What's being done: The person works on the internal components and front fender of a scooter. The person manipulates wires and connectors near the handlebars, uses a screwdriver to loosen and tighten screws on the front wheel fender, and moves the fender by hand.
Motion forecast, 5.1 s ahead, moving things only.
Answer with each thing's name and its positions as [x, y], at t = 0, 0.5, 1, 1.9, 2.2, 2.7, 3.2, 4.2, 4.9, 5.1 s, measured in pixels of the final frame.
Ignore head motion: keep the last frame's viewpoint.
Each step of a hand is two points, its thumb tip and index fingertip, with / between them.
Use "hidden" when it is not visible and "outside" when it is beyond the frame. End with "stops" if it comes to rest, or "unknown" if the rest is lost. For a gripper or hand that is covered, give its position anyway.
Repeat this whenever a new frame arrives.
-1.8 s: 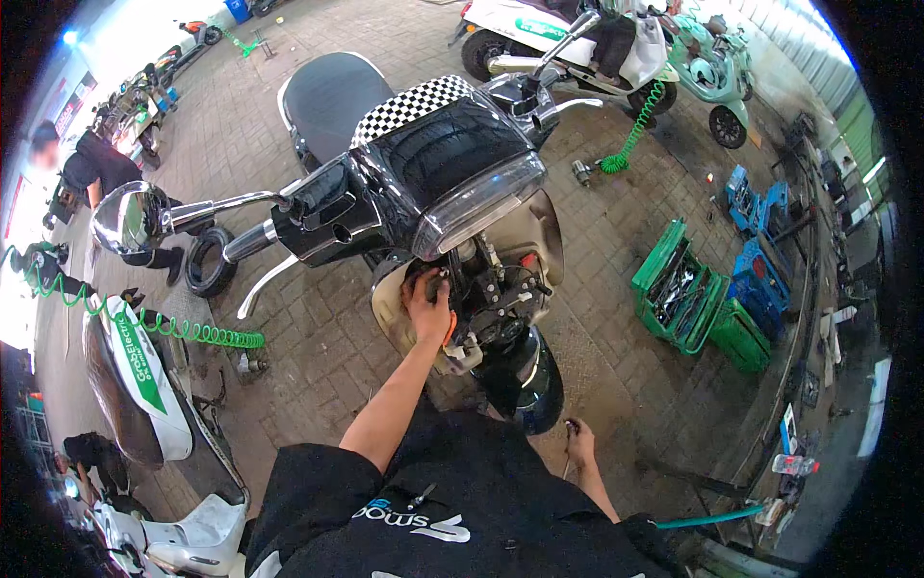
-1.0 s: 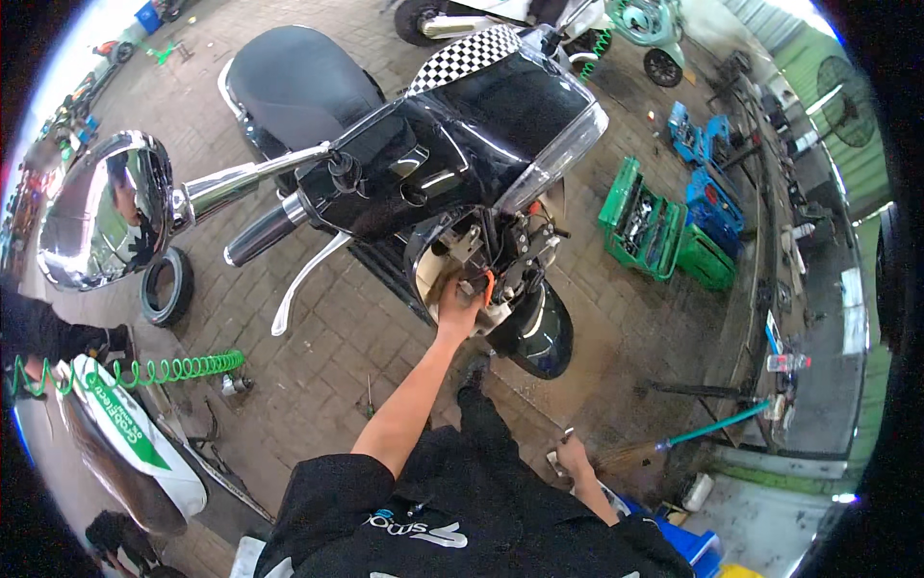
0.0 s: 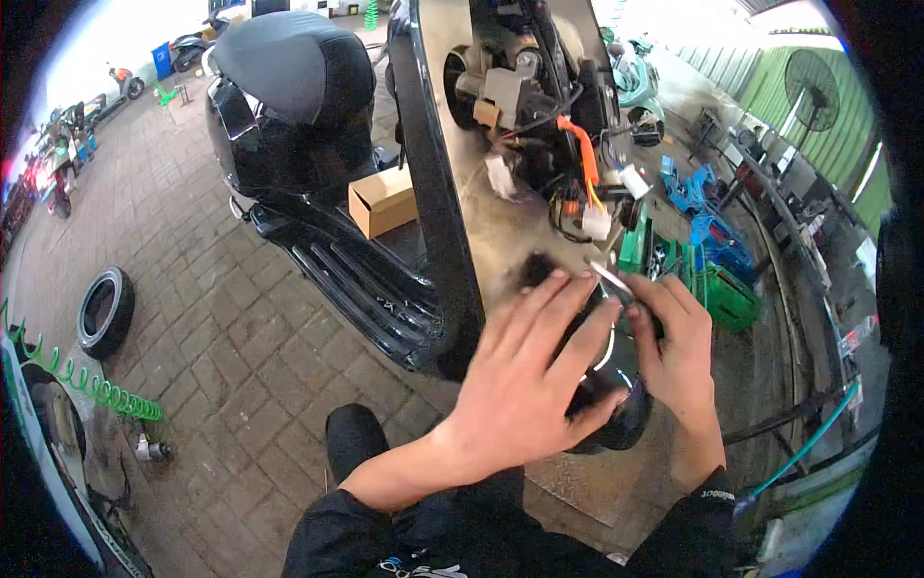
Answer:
L-shaped metal hex key: [614, 282] [569, 270] [660, 230] hidden hidden hidden [627, 238] [534, 104] [662, 222] [648, 259]
left hand: [602, 383]/[599, 303] [473, 300]/[482, 248] [466, 299]/[473, 244] [460, 300]/[476, 238] [466, 299]/[475, 238] [472, 301]/[486, 239] [471, 303]/[481, 243] [488, 308]/[503, 255] [479, 300]/[490, 254] [542, 265]/[584, 209]
right hand: [642, 313]/[631, 278] [605, 322]/[602, 291] [653, 299]/[649, 275] [515, 208]/[521, 187] [516, 209]/[516, 179] [529, 253]/[537, 223] [629, 310]/[632, 282] [589, 22]/[573, 4] [682, 274]/[680, 248] [656, 304]/[653, 282]

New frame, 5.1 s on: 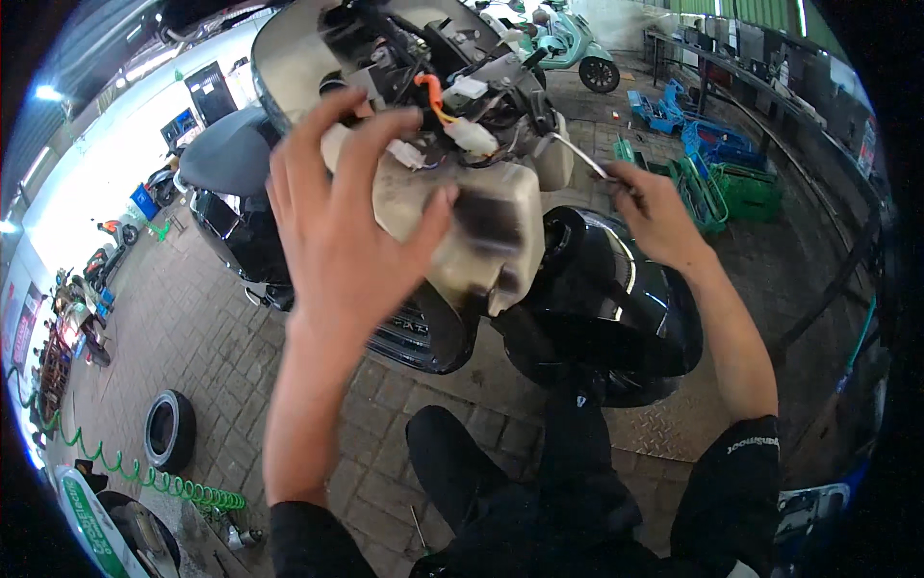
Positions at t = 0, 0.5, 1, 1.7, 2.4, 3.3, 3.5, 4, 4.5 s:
L-shaped metal hex key: [582, 156] [531, 179] [514, 161] [496, 158] hidden hidden hidden hidden hidden
left hand: [426, 188]/[403, 118] [299, 112]/[302, 53] [293, 117]/[260, 80] [292, 109]/[269, 66] [430, 113]/[358, 123] [387, 133]/[370, 143] [388, 135]/[370, 144] [377, 130]/[367, 144] [356, 122]/[352, 133]
right hand: [615, 193]/[601, 175] [552, 191]/[542, 174] [537, 181]/[520, 156] [502, 165]/[482, 164] [514, 145]/[494, 154] [485, 149]/[464, 149] [498, 158]/[489, 157] [489, 186]/[492, 160] [488, 162]/[480, 146]

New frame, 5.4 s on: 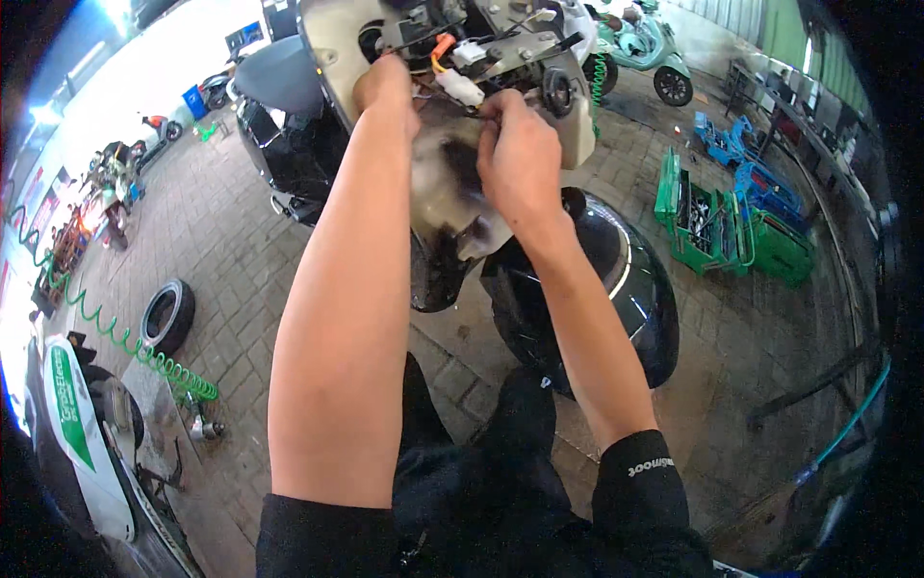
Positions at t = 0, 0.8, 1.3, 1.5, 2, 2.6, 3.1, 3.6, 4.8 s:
L-shaped metal hex key: hidden [515, 117] [548, 137] [549, 140] [566, 151] [569, 140] [641, 203] [652, 286] [604, 451]
left hand: [398, 61]/[398, 60] [424, 61]/[425, 71] [459, 143]/[418, 75] [381, 143]/[323, 106] [391, 154]/[338, 115] [399, 154]/[347, 111] [401, 153]/[349, 110] [397, 151]/[345, 109] [310, 124]/[308, 97]
right hand: [494, 125]/[492, 111] [537, 124]/[537, 112] [580, 156]/[580, 140] [586, 164]/[585, 152] [617, 183]/[616, 173] [608, 151]/[609, 145] [685, 237]/[676, 238] [720, 280]/[706, 285] [601, 441]/[600, 439]

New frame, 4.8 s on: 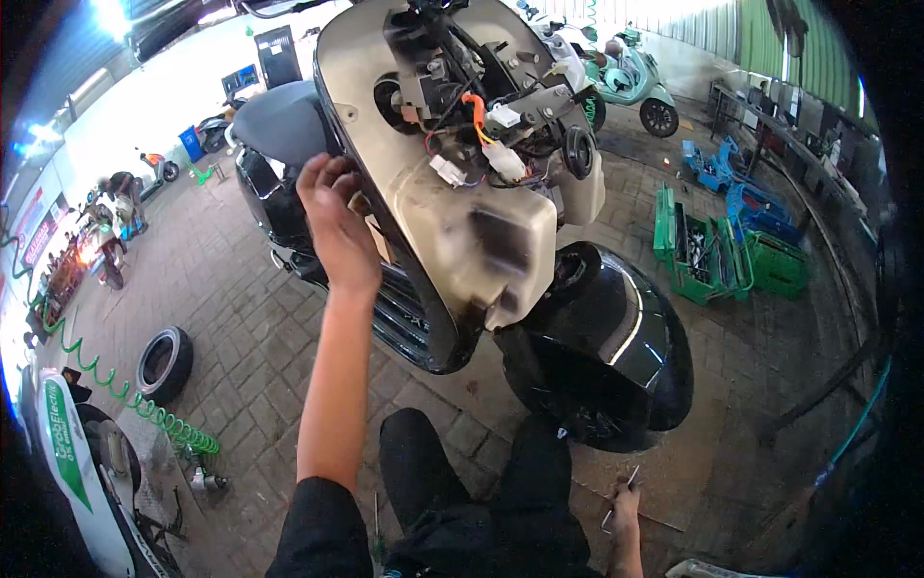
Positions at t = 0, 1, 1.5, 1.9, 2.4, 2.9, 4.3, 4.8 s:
L-shaped metal hex key: [624, 491] [621, 520] [610, 545] [609, 549] [595, 528] [691, 442] [505, 220] [571, 204]
small scooter key: hidden hidden [320, 227] [351, 277] [326, 245] hidden hidden hidden
left hand: [329, 189]/[323, 157] [365, 120]/[380, 117] [314, 237]/[326, 237] [353, 280]/[355, 286] [344, 243]/[339, 241] [349, 166]/[335, 97] [439, 259]/[411, 253] [431, 256]/[407, 252]
right hand: [620, 482]/[619, 480] [612, 524]/[609, 523] [597, 546]/[596, 549] [599, 552]/[596, 551] [590, 532]/[587, 530] [687, 459]/[688, 453] [564, 261]/[552, 229] [607, 224]/[603, 210]

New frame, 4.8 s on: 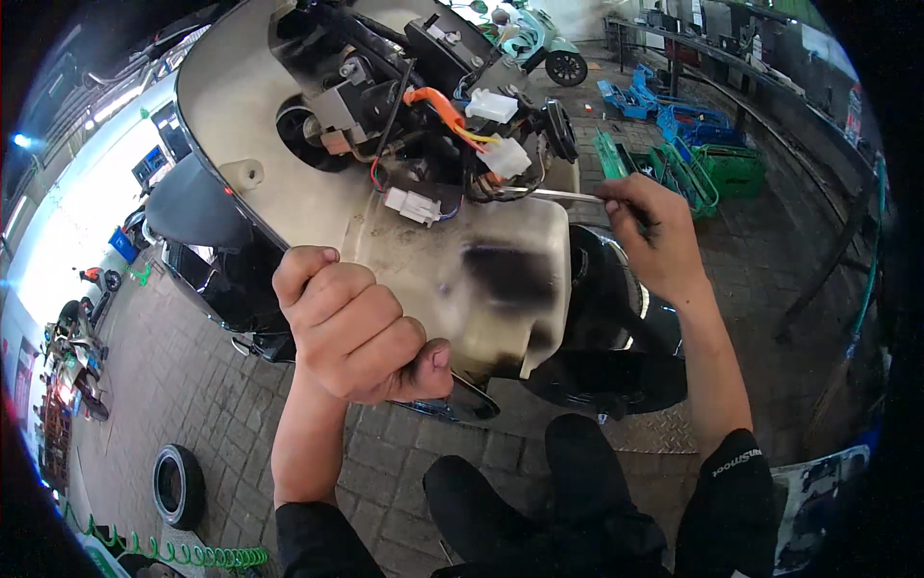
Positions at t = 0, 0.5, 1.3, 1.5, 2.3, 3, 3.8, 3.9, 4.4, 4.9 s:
L-shaped metal hex key: [563, 195] [583, 151] [602, 229] [584, 235] [550, 200] [485, 193] [385, 189] stops
white connector with orange-sleeved cable: [504, 158] [530, 132] [527, 152] [528, 140] [509, 72] [543, 138] stops
left hand: [431, 335]/[399, 343] [429, 329]/[391, 337] [469, 155]/[509, 118] [481, 148]/[516, 110] [517, 63]/[490, 39] [226, 112]/[162, 96] [228, 110]/[193, 82] [229, 112]/[192, 79] [230, 115]/[195, 80] [225, 120]/[191, 83]
right hand: [613, 207]/[603, 191] [628, 186]/[622, 163] [647, 253]/[639, 239] [625, 256]/[618, 242] [603, 223]/[591, 211] [474, 257]/[468, 232] [430, 215]/[415, 185] [434, 211]/[414, 181] [442, 205]/[420, 179] [445, 213]/[430, 186]

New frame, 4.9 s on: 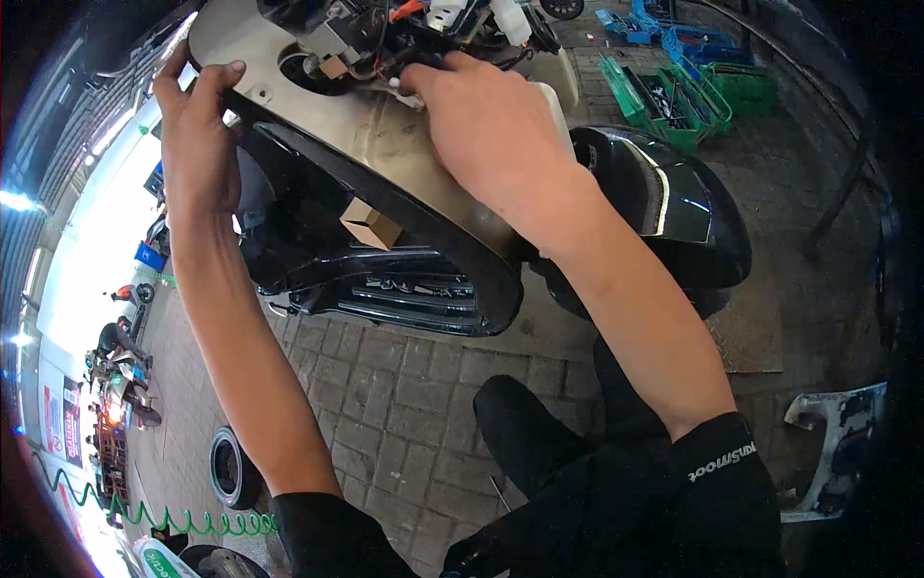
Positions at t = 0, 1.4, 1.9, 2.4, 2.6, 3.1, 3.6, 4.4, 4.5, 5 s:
L-shaped metal hex key: [384, 87] [342, 94] [339, 96] [347, 92] [351, 71] [350, 88] [444, 153] [325, 88] [328, 89] [384, 80]
right hand: [439, 102]/[424, 85] [407, 82]/[398, 65] [403, 76]/[402, 73] [414, 76]/[410, 72] [420, 78]/[413, 75] [419, 71]/[409, 65] [492, 153]/[483, 108] [370, 110]/[362, 78] [372, 111]/[365, 84] [419, 85]/[419, 77]

